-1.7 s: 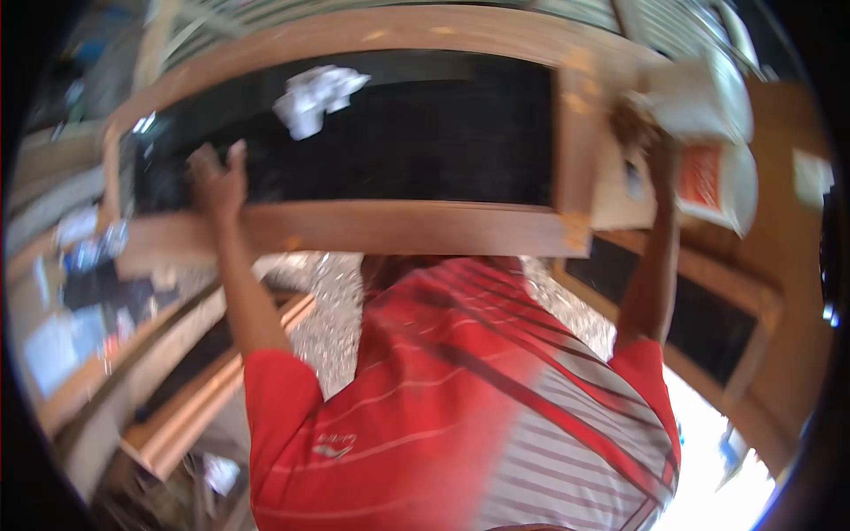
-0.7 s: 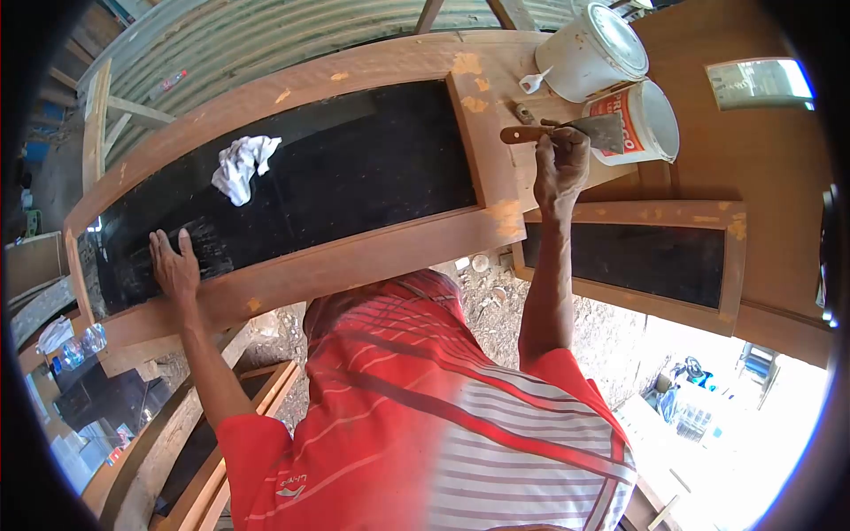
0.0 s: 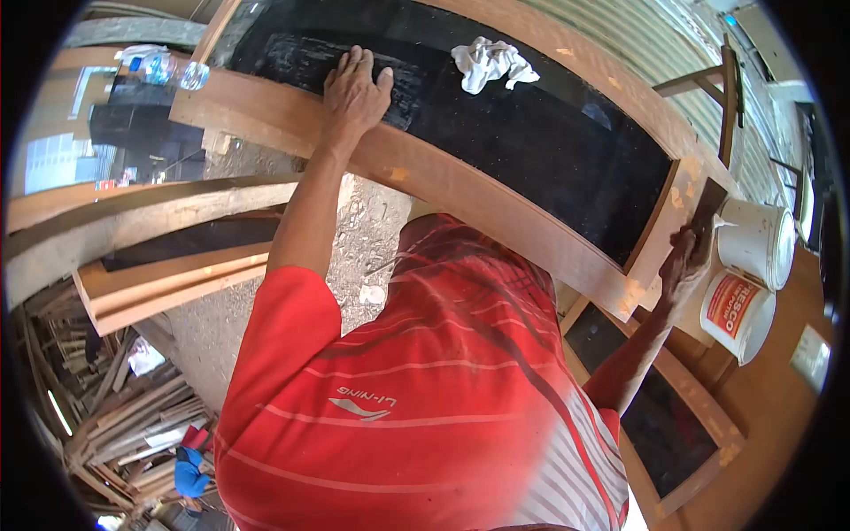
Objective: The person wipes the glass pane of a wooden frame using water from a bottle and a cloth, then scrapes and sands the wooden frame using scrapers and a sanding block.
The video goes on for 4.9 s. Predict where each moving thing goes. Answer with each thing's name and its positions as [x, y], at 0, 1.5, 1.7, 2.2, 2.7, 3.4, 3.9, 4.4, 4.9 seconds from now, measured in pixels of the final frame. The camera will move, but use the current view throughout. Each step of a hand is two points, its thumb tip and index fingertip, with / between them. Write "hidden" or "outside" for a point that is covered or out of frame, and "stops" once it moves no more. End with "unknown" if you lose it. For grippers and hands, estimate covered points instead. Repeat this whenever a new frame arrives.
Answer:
wide metal scraper with wooden handle: [703, 219] [415, 65] [370, 50] [672, 176] [684, 210] hidden hidden hidden hidden
left hand: [388, 71]/[364, 50] [324, 87]/[315, 81] [326, 91]/[318, 82] [320, 88]/[314, 82] [316, 90]/[307, 81] [314, 341]/[316, 339] [240, 323]/[236, 322] [318, 378]/[327, 386] [263, 386]/[268, 388]
right hand: [690, 232]/[708, 206] [420, 72]/[409, 58] [388, 63]/[379, 49] [659, 168]/[672, 163] [676, 210]/[685, 204] [351, 272]/[350, 247] [299, 279]/[300, 260] [308, 255]/[318, 245] [297, 299]/[309, 292]

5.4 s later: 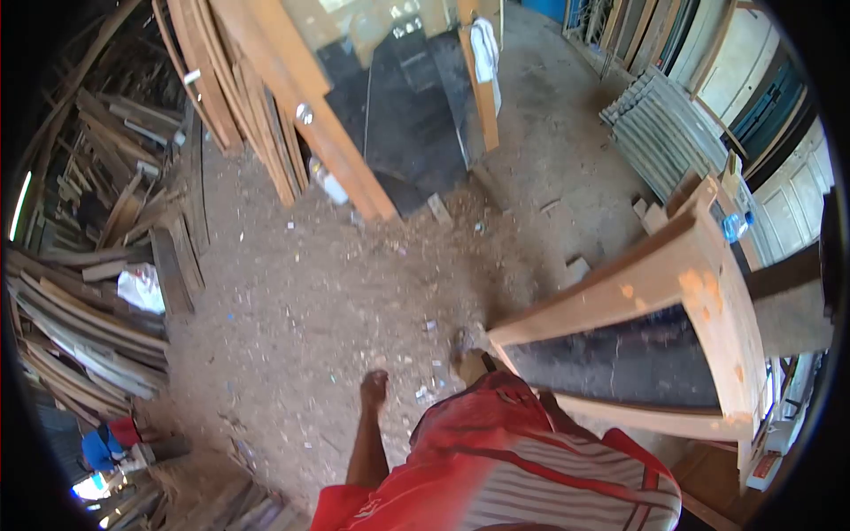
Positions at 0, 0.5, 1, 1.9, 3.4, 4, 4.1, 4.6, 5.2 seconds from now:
left hand: [385, 375]/[383, 372] [392, 324]/[388, 332] [478, 95]/[475, 103] [516, 88]/[512, 93] outside outside outside outside outside
right hand: [530, 397]/[533, 397] [537, 278]/[538, 279] [553, 218]/[554, 220] [608, 77]/[608, 81] outside outside outside outside outside

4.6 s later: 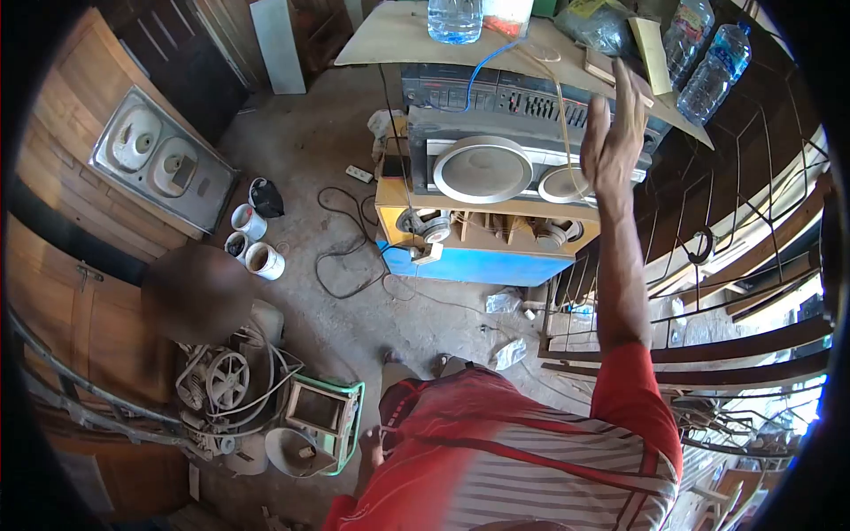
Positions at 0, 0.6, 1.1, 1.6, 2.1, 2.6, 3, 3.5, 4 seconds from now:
left hand: [380, 425]/[376, 423] [325, 343]/[325, 348] [458, 376]/[453, 374] [506, 390]/[499, 384] [564, 433]/[560, 421] [624, 469]/[620, 464] [662, 488]/[662, 483] [644, 525]/[644, 521] outside
right hand: [592, 97]/[618, 63] [489, 488]/[487, 500] [446, 505]/[447, 506] [454, 495]/[445, 495] [520, 527]/[509, 516] outside/[555, 527] outside outside outside

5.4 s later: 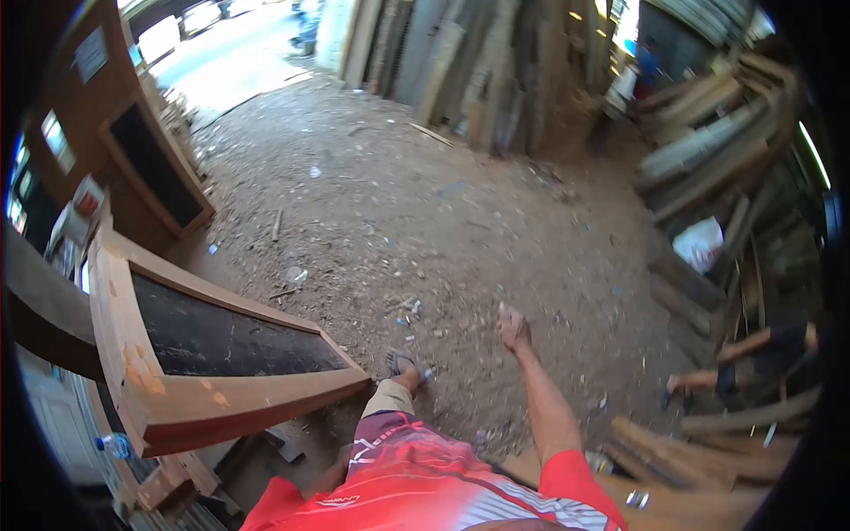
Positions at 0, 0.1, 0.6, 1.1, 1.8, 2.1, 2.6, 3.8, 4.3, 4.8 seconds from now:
wide metal scraper with wooden handle: hidden hidden hidden hidden [88, 245] [88, 245] [88, 245] [86, 246] [109, 221] [106, 225]
narrow scraper with blue blade: hidden hidden hidden hidden [91, 224] [91, 224] [87, 223] [98, 237] [108, 231] [109, 232]
left hand: [364, 446]/[362, 448] [367, 426]/[365, 429] [331, 323]/[336, 334] [269, 258]/[274, 268] [214, 275]/[221, 281] [166, 270]/[172, 275] [133, 241]/[138, 249] [98, 232]/[104, 231] [109, 223]/[115, 221] [110, 225]/[115, 222]
right hand: [502, 308]/[499, 318] [470, 314]/[476, 321] [441, 257]/[444, 277] [352, 184]/[360, 197] [203, 168]/[209, 167] [179, 195]/[187, 197] [94, 218]/[90, 218] [90, 235]/[85, 240] [111, 204]/[105, 213] [107, 207]/[103, 217]

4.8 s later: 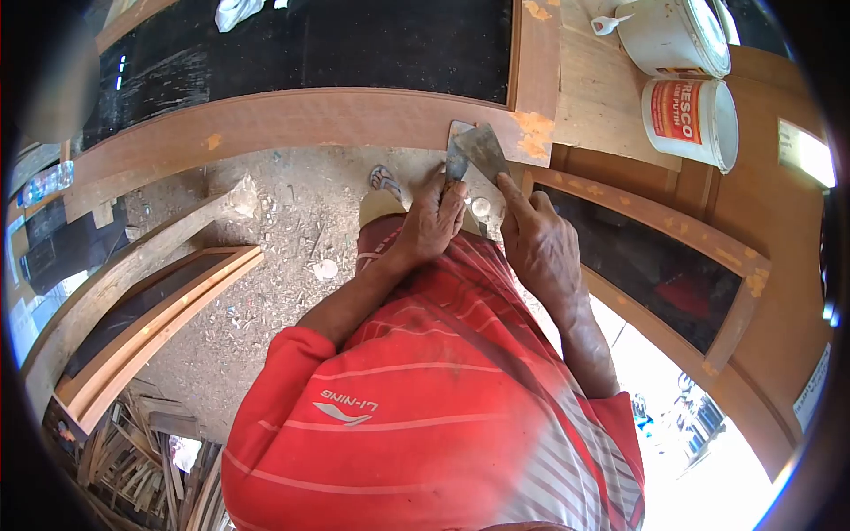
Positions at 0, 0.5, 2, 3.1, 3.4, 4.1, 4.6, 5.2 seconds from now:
wide metal scraper with wooden handle: [489, 161] [484, 160] [476, 171] [479, 172] [483, 164] [480, 172] [475, 184] [483, 169]
right hand: [512, 218]/[507, 178] [502, 218]/[499, 179] [498, 224]/[492, 195] [513, 227]/[498, 192] [505, 212]/[502, 189] [497, 218]/[494, 187] [491, 230]/[491, 200] [497, 225]/[495, 188]

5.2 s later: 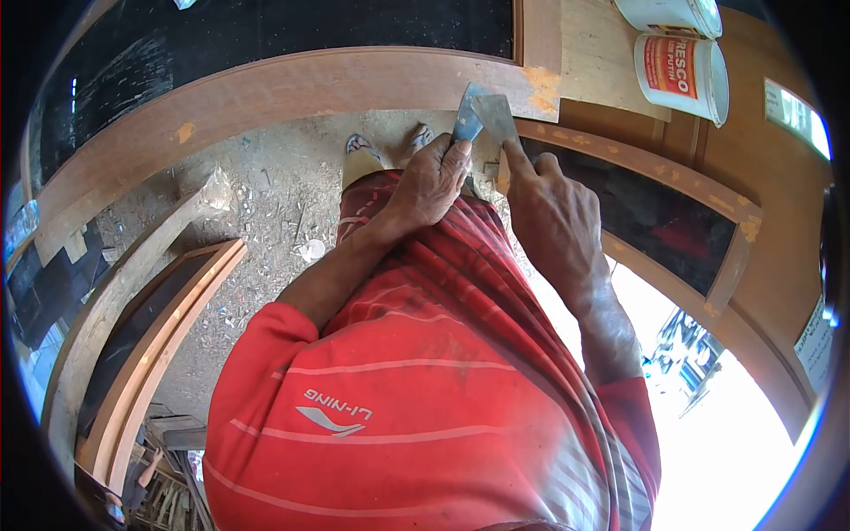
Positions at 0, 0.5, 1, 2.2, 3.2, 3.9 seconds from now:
wide metal scraper with wooden handle: [502, 127] [502, 127] [516, 109] [493, 126] [485, 118] [476, 129]
narrow scraper with blue blade: [466, 125] [466, 125] [473, 123] [447, 123] [445, 126] [448, 136]
left hand: [469, 143]/[468, 167] [469, 145]/[471, 161] [464, 150]/[471, 161] [450, 145]/[439, 155] [453, 145]/[439, 151] [458, 148]/[447, 155]
right hand: [527, 186]/[520, 147] [525, 193]/[520, 157] [548, 162]/[541, 130] [522, 180]/[510, 147] [517, 174]/[510, 143] [512, 191]/[502, 153]

